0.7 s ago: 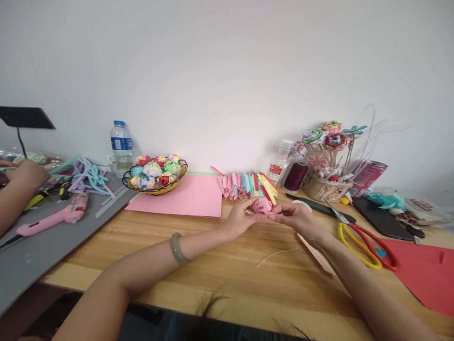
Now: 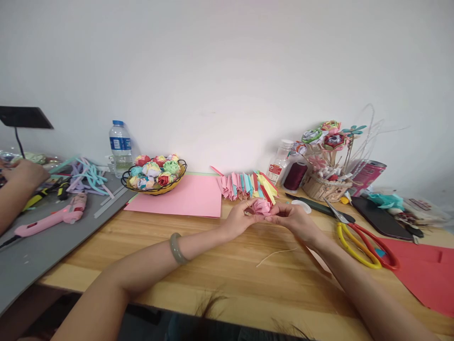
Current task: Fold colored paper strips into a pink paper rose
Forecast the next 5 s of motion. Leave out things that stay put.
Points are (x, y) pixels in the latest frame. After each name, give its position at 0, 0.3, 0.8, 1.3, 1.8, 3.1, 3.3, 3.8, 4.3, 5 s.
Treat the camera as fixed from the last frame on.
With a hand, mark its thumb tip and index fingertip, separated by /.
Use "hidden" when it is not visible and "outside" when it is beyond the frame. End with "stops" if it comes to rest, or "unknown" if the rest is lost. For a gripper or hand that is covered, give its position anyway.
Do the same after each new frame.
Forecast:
left hand: (267, 217)/(263, 199) (266, 215)/(264, 198) (266, 209)/(268, 205) (266, 208)/(261, 206) (266, 211)/(258, 208) (252, 196)/(267, 204) (256, 198)/(265, 202) (263, 209)/(266, 202) (262, 207)/(259, 197) (263, 208)/(258, 195)
right hand: (265, 218)/(269, 220) (265, 219)/(271, 220) (263, 215)/(265, 216) (270, 210)/(266, 209) (269, 213)/(266, 212) (263, 216)/(264, 209) (263, 215)/(265, 209) (268, 211)/(266, 207) (267, 211)/(263, 209) (269, 207)/(264, 206)

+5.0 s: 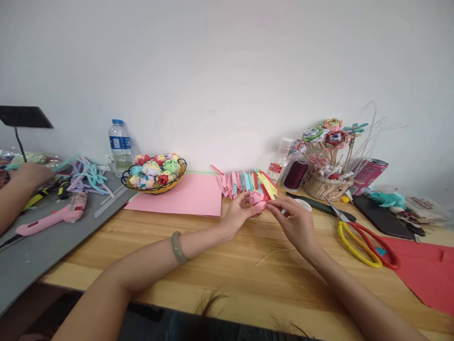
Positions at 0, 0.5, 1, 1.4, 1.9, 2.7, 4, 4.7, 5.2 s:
right hand: (269, 206)/(265, 205) (269, 205)/(265, 204) (266, 207)/(266, 205) (265, 209)/(267, 209) (267, 209)/(269, 211) (267, 211)/(264, 213) (267, 209)/(262, 211) (270, 207)/(269, 218) (266, 213)/(268, 217)

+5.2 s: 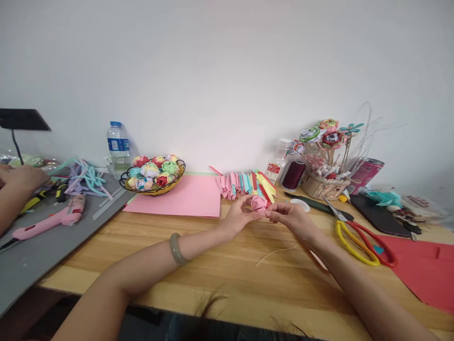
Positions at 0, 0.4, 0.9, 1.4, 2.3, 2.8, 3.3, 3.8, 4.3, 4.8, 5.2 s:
left hand: (265, 213)/(259, 197) (266, 215)/(259, 198) (265, 214)/(259, 199) (266, 217)/(260, 199) (265, 212)/(260, 195) (264, 212)/(259, 195) (265, 212)/(259, 197) (263, 208)/(255, 195) (263, 208)/(251, 197) stops

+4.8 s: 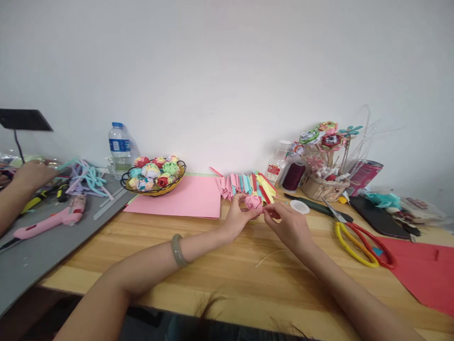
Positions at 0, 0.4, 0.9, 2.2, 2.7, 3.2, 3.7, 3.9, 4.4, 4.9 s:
left hand: (262, 208)/(250, 198) (261, 208)/(249, 197) (260, 207)/(249, 197) (262, 212)/(264, 202) (260, 208)/(254, 197) (260, 208)/(253, 197) (262, 210)/(251, 197) (262, 210)/(252, 197) (262, 211)/(252, 196) (264, 213)/(256, 199)

